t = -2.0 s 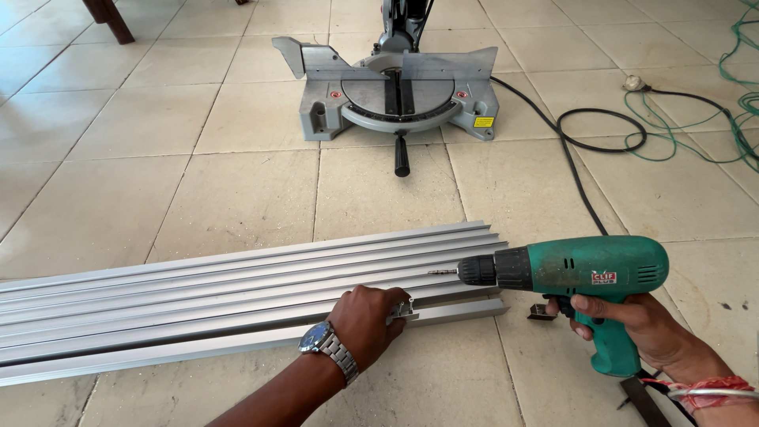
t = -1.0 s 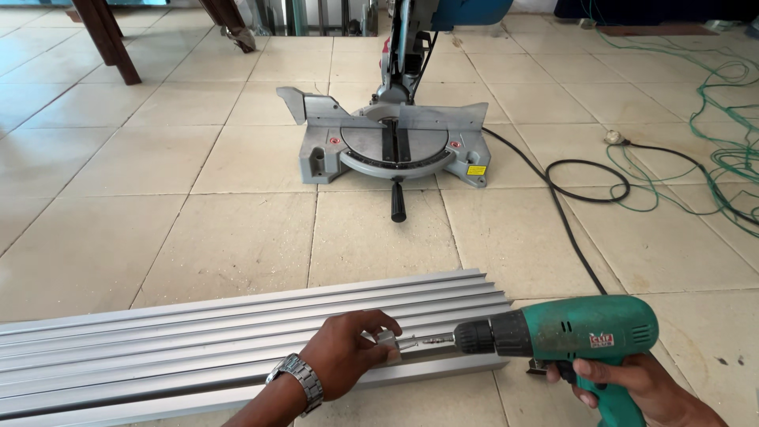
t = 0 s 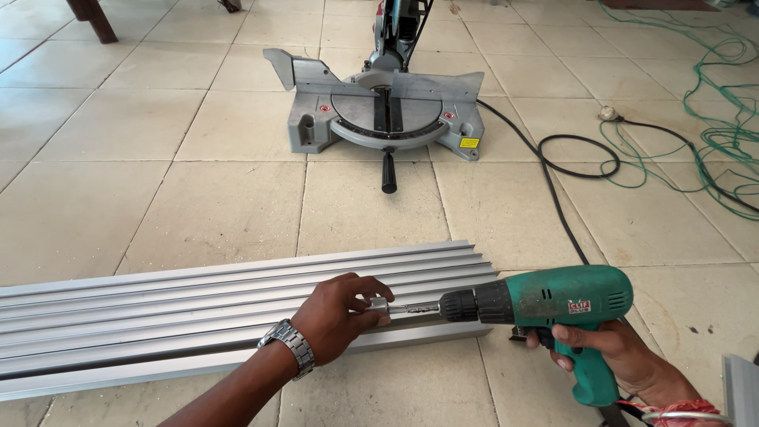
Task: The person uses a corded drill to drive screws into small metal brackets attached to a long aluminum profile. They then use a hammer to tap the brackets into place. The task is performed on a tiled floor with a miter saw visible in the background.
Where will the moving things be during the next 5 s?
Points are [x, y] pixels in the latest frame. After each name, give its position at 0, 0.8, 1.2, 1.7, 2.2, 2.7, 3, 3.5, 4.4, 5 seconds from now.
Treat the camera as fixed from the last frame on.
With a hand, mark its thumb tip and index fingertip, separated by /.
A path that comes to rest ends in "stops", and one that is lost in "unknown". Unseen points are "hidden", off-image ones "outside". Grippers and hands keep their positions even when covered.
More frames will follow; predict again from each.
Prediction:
green corded drill: [557, 298] [564, 300] [572, 313] [580, 310] [580, 299] [569, 298] [571, 297] [571, 298] [579, 305] [569, 290]
small metal bracket with screws: [377, 307] [383, 310] [378, 346] [380, 338] [385, 299] [386, 317] [384, 316] [384, 318] [385, 366] [397, 325]
left hand: [385, 319]/[390, 300] [392, 314]/[396, 304] [385, 328]/[391, 354] [390, 321]/[383, 354] [386, 305]/[382, 302] [398, 331]/[389, 319] [397, 330]/[384, 317] [395, 328]/[383, 316] [391, 343]/[388, 356] [398, 332]/[384, 322]
right hand: [551, 325]/[531, 312] [556, 334]/[539, 318] [560, 353]/[544, 324] [572, 351]/[552, 332] [569, 335]/[549, 314] [563, 326]/[542, 314] [564, 326]/[543, 314] [564, 326]/[543, 316] [566, 340]/[552, 325] [554, 325]/[543, 313]

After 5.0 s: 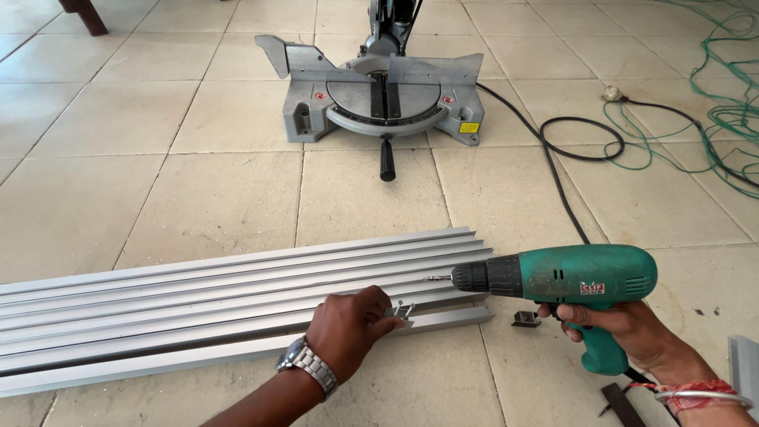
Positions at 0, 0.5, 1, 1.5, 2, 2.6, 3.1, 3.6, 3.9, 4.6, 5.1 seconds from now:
green corded drill: [573, 275] [566, 277] [564, 282] [578, 282] [573, 283] [573, 281] [570, 276] [584, 290] [592, 296] [592, 279] [582, 284]
small metal bracket with screws: [398, 314] [394, 317] [397, 318] [389, 310] [385, 312] [389, 308] [393, 305] [390, 323] [390, 341] [392, 292] [409, 319]
left hand: [399, 322]/[385, 312] [393, 332]/[382, 322] [396, 333]/[382, 323] [396, 320]/[388, 311] [382, 322]/[375, 315] [388, 323]/[388, 297] [393, 317]/[385, 305] [395, 299]/[374, 328] [392, 327]/[381, 357] [385, 283]/[394, 302] [407, 314]/[400, 331]
right hand: [557, 311]/[547, 299] [553, 314]/[543, 302] [548, 317]/[545, 306] [570, 321]/[554, 308] [564, 318]/[550, 306] [564, 313]/[546, 300] [565, 306]/[542, 297] [578, 331]/[559, 308] [586, 341]/[561, 303] [586, 313]/[564, 295] [574, 322]/[557, 306]

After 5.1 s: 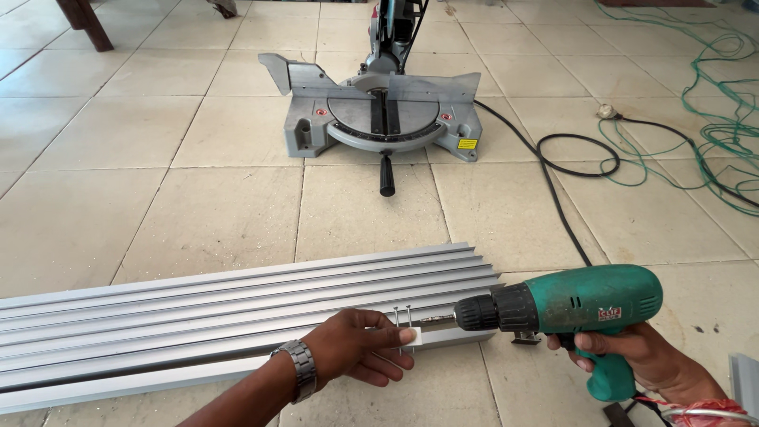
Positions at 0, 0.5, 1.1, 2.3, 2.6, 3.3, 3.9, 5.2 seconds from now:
green corded drill: [581, 300] [554, 327] [545, 336] [566, 310] [587, 293] [569, 298] hidden [557, 298]
small metal bracket with screws: [408, 336] [399, 331] [388, 335] [393, 334] [384, 319] [385, 322] [386, 320] [380, 308]
left hand: [406, 330]/[399, 347] [404, 344]/[389, 329] [392, 348]/[386, 327] [397, 342]/[389, 332] [392, 330]/[383, 319] [389, 340]/[381, 316] [391, 340]/[382, 315] [380, 326]/[380, 303]
right hand: [574, 338]/[557, 322] [559, 363]/[547, 339] [546, 375]/[538, 361] [562, 345]/[552, 328] [579, 330]/[561, 314] [563, 328]/[550, 318] unknown

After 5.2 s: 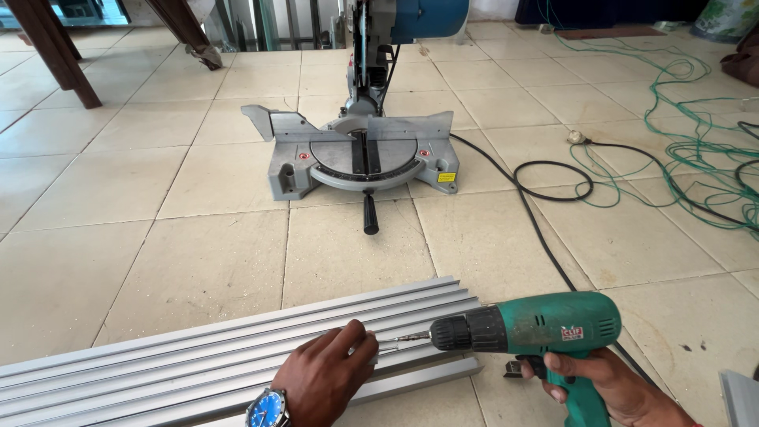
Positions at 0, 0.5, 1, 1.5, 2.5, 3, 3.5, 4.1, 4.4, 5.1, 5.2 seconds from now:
green corded drill: [547, 325] [539, 325] [556, 335] [570, 339] [558, 324] [560, 322] [558, 322] [566, 341] [581, 331] [516, 413] [516, 413]
small metal bracket with screws: [371, 349] [372, 350] [372, 362] [372, 383] [375, 340] [374, 340] [373, 344] [373, 398] [374, 393] [388, 371] [387, 371]
left hand: [372, 367]/[371, 344] [372, 365]/[371, 350] [381, 358]/[370, 369] [373, 353]/[371, 390] [383, 355]/[381, 335] [384, 354]/[382, 330] [385, 357]/[381, 329] [381, 368]/[385, 404] [372, 363]/[379, 384] [387, 382]/[382, 369] [388, 377]/[379, 363]
right hand: [539, 349]/[527, 346] [535, 347]/[519, 344] [549, 371]/[538, 359] [565, 381]/[545, 354] [553, 349]/[537, 344] [555, 346]/[537, 342] [555, 351]/[534, 339] [566, 383]/[543, 352] [574, 371]/[556, 342] outside outside

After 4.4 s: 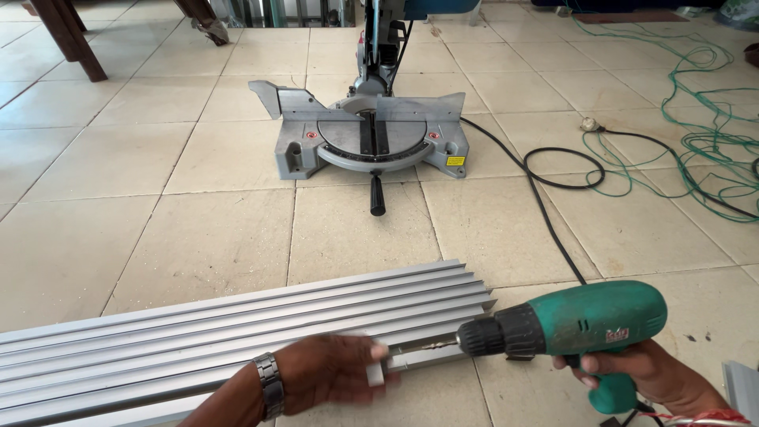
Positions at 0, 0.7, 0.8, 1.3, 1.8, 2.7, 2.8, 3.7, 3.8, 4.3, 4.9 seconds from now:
green corded drill: [585, 319] [516, 395] [516, 396] [509, 403] [508, 403] [556, 313] [560, 305] stops
small metal bracket with screws: [376, 371] [390, 351] [390, 350] [394, 354] [396, 353] [376, 321] [375, 318] [372, 318] [372, 319] [373, 318] [375, 327]
left hand: [376, 342]/[381, 363] [389, 361]/[385, 348] [390, 356]/[381, 343] [393, 367]/[388, 352] [393, 370]/[385, 357] [379, 328]/[377, 315] [377, 326]/[377, 313] [375, 329]/[374, 310] [375, 330]/[374, 311] [377, 328]/[376, 310] [384, 333]/[380, 320]
right hand: [575, 358]/[558, 329] outside/[510, 419] outside outside outside [558, 351]/[539, 341] [555, 339]/[538, 330] [544, 328]/[535, 326] [544, 328]/[534, 326] [544, 327]/[532, 323] [547, 335]/[539, 328]

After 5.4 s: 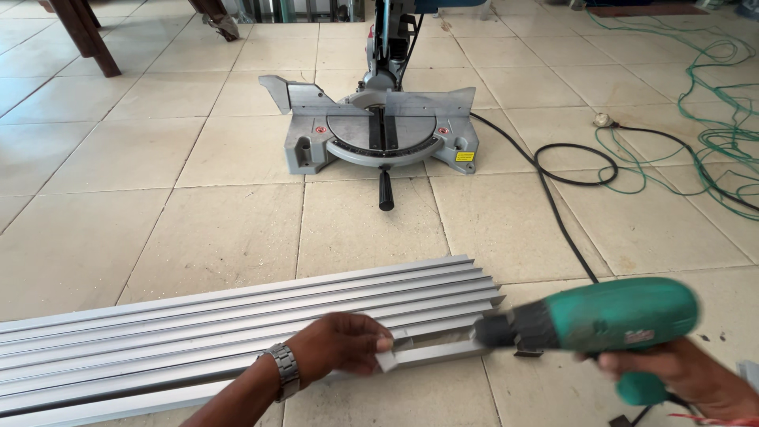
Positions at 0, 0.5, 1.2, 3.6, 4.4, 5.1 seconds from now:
green corded drill: [608, 317] [664, 308] [639, 320] [649, 329] stops
small metal bracket with screws: [387, 357] [396, 351] [402, 353] [375, 349] [370, 348] [349, 333]
single long aluminum profile: [245, 385] [245, 385] [239, 386] [207, 399] [246, 379] [246, 379]
bundle of long aluminum profiles: [247, 326] [247, 326] [247, 326] [247, 326] [250, 314] [240, 299]
small metal-handled hammer: hidden hidden hidden hidden [483, 268] [452, 243]
left hand: [384, 340]/[389, 345] [398, 361]/[400, 339] [400, 363]/[403, 345] [374, 361]/[376, 343] [369, 357]/[377, 338] [353, 340]/[362, 323]
right hand: [596, 353]/[592, 329] [663, 348]/[691, 294] [664, 374]/[674, 298] unknown

